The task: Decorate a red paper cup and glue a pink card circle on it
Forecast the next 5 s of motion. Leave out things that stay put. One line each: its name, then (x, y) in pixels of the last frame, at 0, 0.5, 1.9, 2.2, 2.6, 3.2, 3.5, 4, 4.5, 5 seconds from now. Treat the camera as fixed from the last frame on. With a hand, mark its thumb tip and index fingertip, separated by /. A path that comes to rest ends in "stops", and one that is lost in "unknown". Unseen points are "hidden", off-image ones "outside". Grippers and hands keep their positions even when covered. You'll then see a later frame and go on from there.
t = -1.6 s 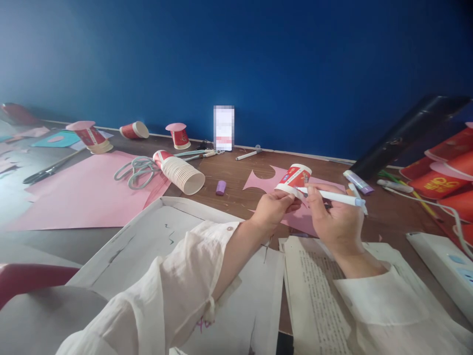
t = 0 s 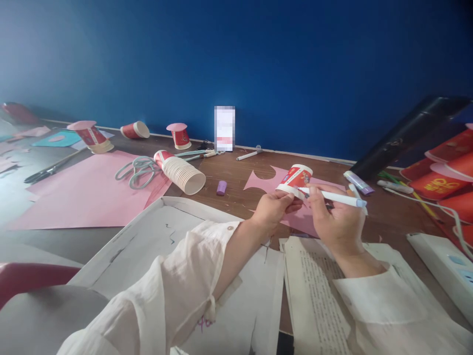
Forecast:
white marker with lavender end: (333, 196) (334, 196) (333, 197) (334, 196) (337, 195) (337, 196) (333, 196) (336, 196) (336, 197) (343, 199)
right hand: (312, 187)/(308, 190) (314, 188)/(309, 191) (313, 190)/(309, 194) (315, 189)/(310, 192) (316, 188)/(312, 187) (316, 189)/(311, 190) (313, 190)/(309, 201) (317, 188)/(311, 186) (315, 188)/(309, 188) (321, 188)/(315, 184)

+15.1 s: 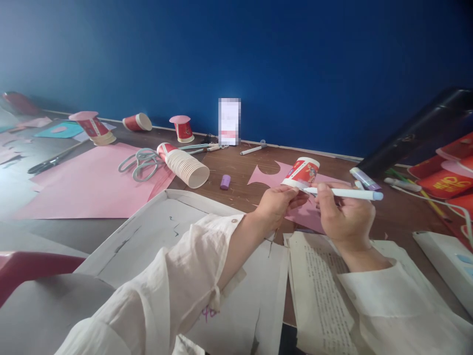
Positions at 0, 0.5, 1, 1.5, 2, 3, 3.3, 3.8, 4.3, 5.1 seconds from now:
right hand: (320, 184)/(314, 191) (321, 183)/(314, 183) (317, 185)/(311, 187) (320, 183)/(315, 181) (318, 184)/(313, 181) (329, 183)/(321, 180) (321, 183)/(316, 182) stops

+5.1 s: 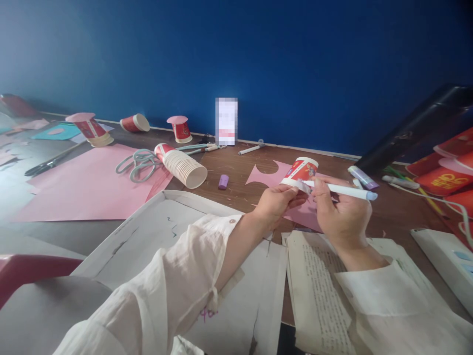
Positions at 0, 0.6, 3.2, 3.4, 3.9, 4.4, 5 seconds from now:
white marker with lavender end: (340, 189) (340, 189) (361, 186) (351, 188) (343, 188) (339, 189) (343, 188)
right hand: (318, 181)/(313, 179) (318, 181)/(314, 179) (342, 178)/(336, 167) (328, 181)/(322, 178) (322, 180)/(320, 178) (319, 183)/(315, 185) (322, 180)/(319, 180)

